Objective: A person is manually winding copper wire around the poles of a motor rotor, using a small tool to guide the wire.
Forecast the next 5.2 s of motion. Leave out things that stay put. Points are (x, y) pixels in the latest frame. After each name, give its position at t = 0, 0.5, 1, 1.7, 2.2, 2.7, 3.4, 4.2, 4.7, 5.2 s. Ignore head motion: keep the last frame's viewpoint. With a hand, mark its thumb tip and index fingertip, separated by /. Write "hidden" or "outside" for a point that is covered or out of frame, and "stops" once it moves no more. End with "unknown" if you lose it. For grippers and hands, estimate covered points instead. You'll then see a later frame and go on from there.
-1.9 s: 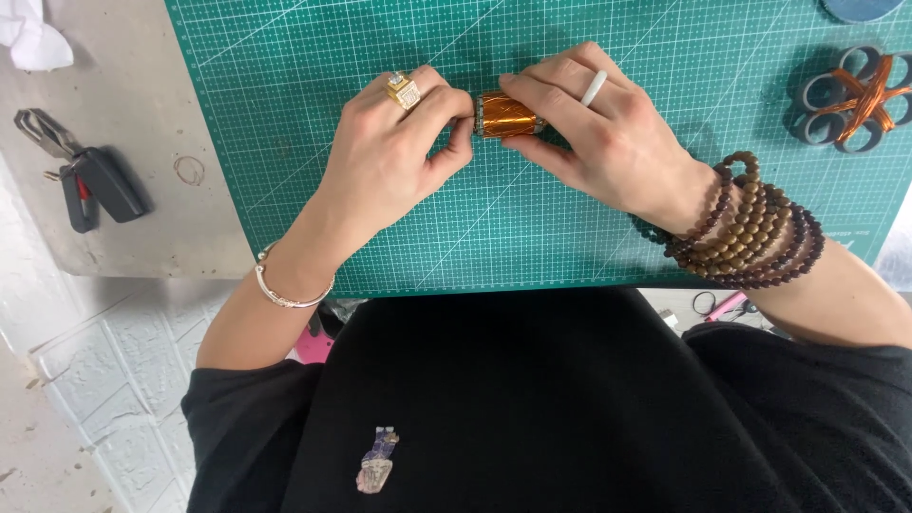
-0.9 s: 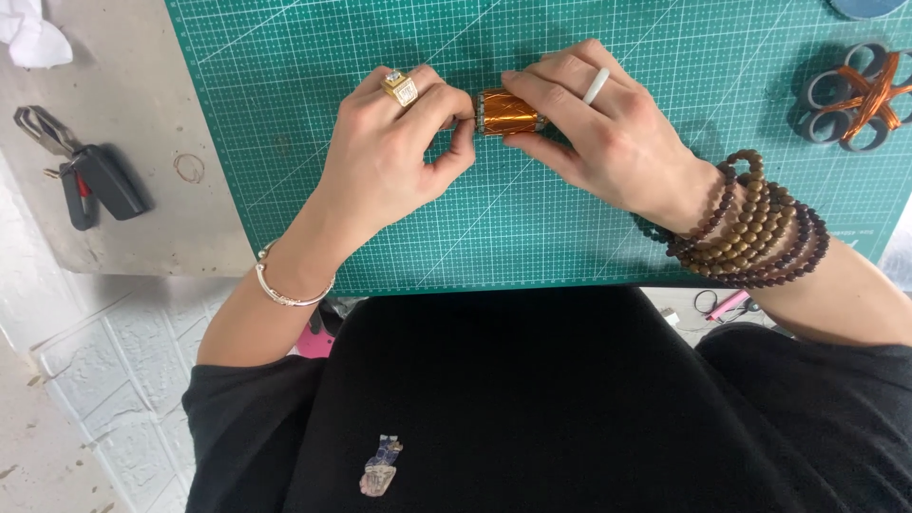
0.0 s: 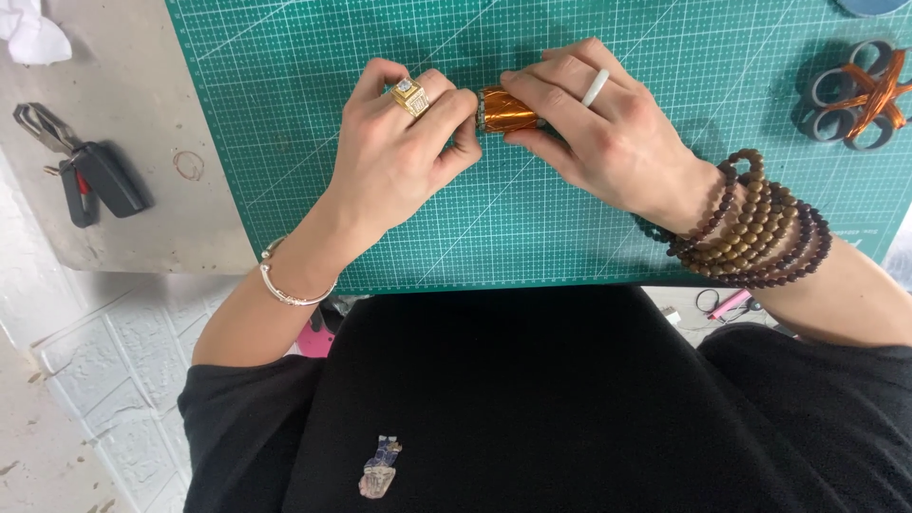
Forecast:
left hand: (465, 98)/(467, 112) (467, 100)/(467, 112) (468, 101)/(465, 115) (472, 107)/(464, 118) (466, 107)/(462, 118) (460, 118)/(457, 131) (508, 248)/(516, 243) (548, 326)/(556, 319) (523, 357)/(559, 358) (511, 338)/(507, 341)
right hand: (503, 134)/(508, 80) (503, 133)/(509, 81) (503, 136)/(509, 82) (503, 136)/(508, 84) (503, 136)/(508, 85) (498, 147)/(501, 91) (536, 244)/(538, 247) (553, 337)/(528, 312) (526, 343)/(516, 354) (545, 353)/(529, 351)

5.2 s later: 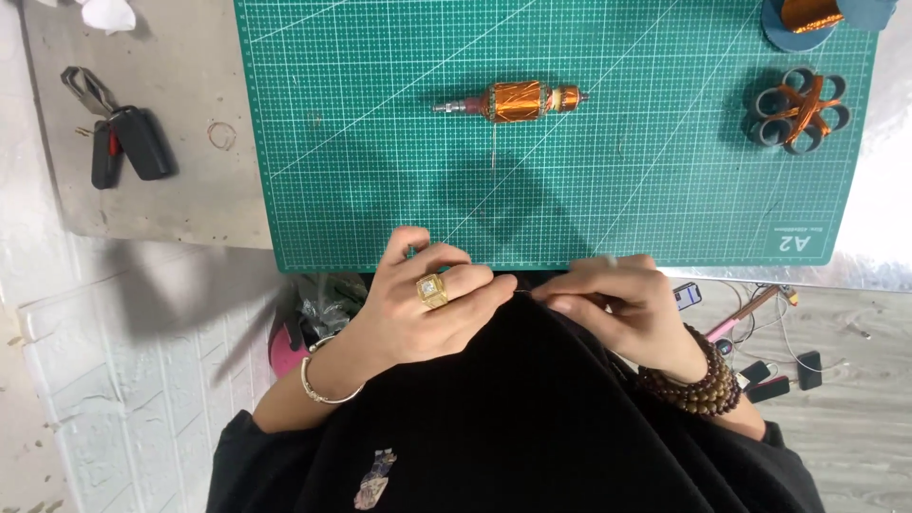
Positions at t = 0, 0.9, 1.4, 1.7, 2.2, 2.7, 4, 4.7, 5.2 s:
left hand: (515, 284)/(510, 289) (456, 205)/(465, 202) (512, 244)/(524, 238) (526, 252)/(528, 252) (413, 205)/(424, 209) (418, 222)/(430, 214) (528, 251)/(522, 220) (434, 244)/(432, 249) (493, 222)/(493, 222)
right hand: (544, 300)/(530, 300) (622, 229)/(612, 234) (558, 256)/(550, 253) (542, 257)/(538, 263) (568, 240)/(561, 250) (569, 234)/(563, 237) (554, 244)/(553, 248) (574, 239)/(561, 227) (525, 234)/(513, 219)

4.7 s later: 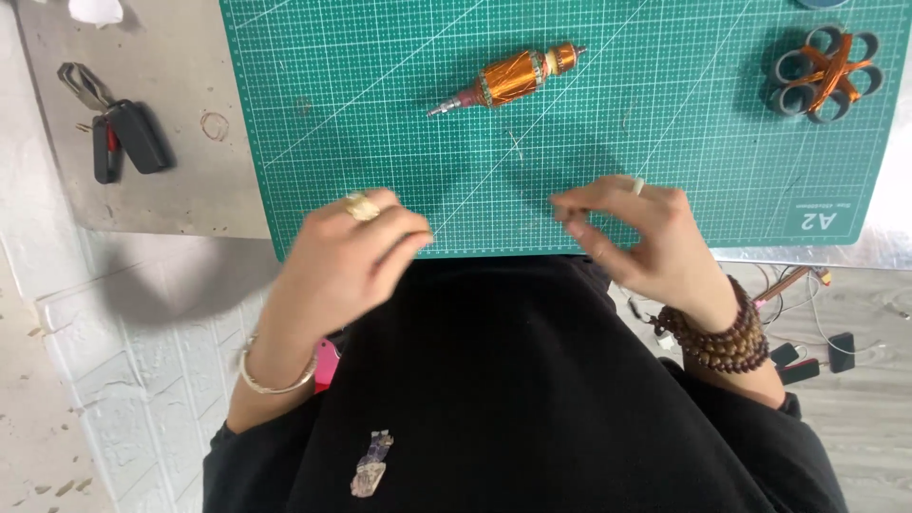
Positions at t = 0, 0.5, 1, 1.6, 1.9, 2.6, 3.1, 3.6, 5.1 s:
copper-wound motor rotor: (510, 78) (510, 78) (510, 78) (510, 63) (509, 64) (510, 59) (506, 62) stops
left hand: (427, 232)/(426, 237) (485, 208)/(486, 208) (517, 165)/(510, 170) (509, 92)/(497, 43) (509, 92)/(504, 52) (504, 84)/(507, 46) (479, 100)/(494, 41) stops
right hand: (573, 223)/(558, 211) (519, 220)/(506, 204) (548, 174)/(541, 170) (563, 67)/(569, 66) (560, 64)/(562, 58) (553, 68)/(556, 59) (552, 70)/(554, 61) (561, 69)/(566, 64) (554, 65)/(561, 67)

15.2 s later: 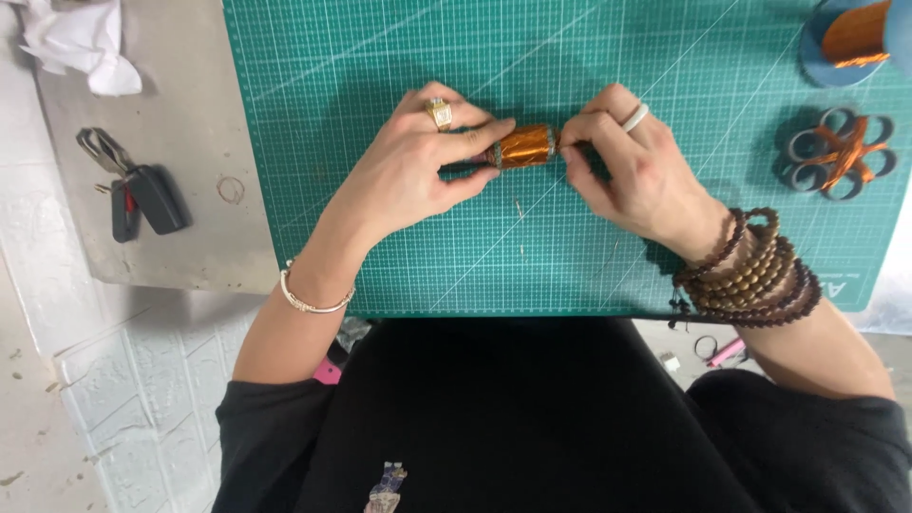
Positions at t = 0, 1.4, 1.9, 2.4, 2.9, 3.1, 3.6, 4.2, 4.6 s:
copper-wound motor rotor: (524, 145) (547, 101) (549, 95) stops
left hand: (495, 173)/(509, 127) (518, 130)/(529, 85) (518, 120)/(535, 74) (516, 118)/(535, 75) (515, 118)/(532, 78) (515, 120)/(531, 79) (510, 101)/(521, 81) stops
right hand: (570, 144)/(573, 144) (588, 103)/(592, 101) (596, 100)/(593, 95) (600, 91)/(597, 91) (607, 91)/(602, 92) (605, 93)/(604, 93) (618, 95)/(616, 92) (618, 95)/(620, 89) (603, 97)/(602, 92)

